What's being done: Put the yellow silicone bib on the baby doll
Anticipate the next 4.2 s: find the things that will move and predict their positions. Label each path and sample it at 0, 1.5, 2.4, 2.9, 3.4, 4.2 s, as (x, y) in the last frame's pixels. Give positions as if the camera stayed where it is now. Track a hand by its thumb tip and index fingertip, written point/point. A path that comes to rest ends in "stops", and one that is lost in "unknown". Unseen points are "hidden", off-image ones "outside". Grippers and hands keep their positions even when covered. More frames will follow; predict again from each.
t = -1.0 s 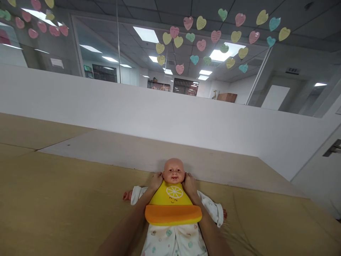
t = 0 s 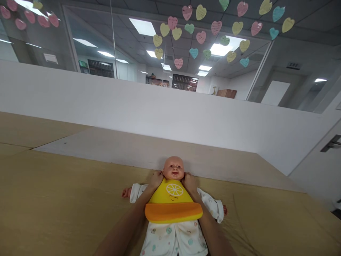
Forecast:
left hand: (162, 173)/(164, 178) (163, 173)/(163, 179) (161, 174)/(162, 180) (159, 174)/(160, 176) (159, 172)/(157, 168) (158, 182)/(163, 175)
right hand: (185, 178)/(183, 177) (184, 178)/(183, 178) (189, 175)/(187, 178) (195, 171)/(193, 172) (191, 176)/(191, 174) (181, 229)/(176, 228)

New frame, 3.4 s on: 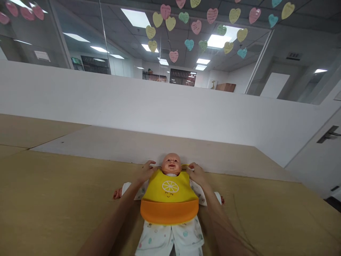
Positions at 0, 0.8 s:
left hand: (157, 168)/(155, 164) (156, 177)/(161, 170)
right hand: (189, 171)/(189, 169) (178, 220)/(173, 219)

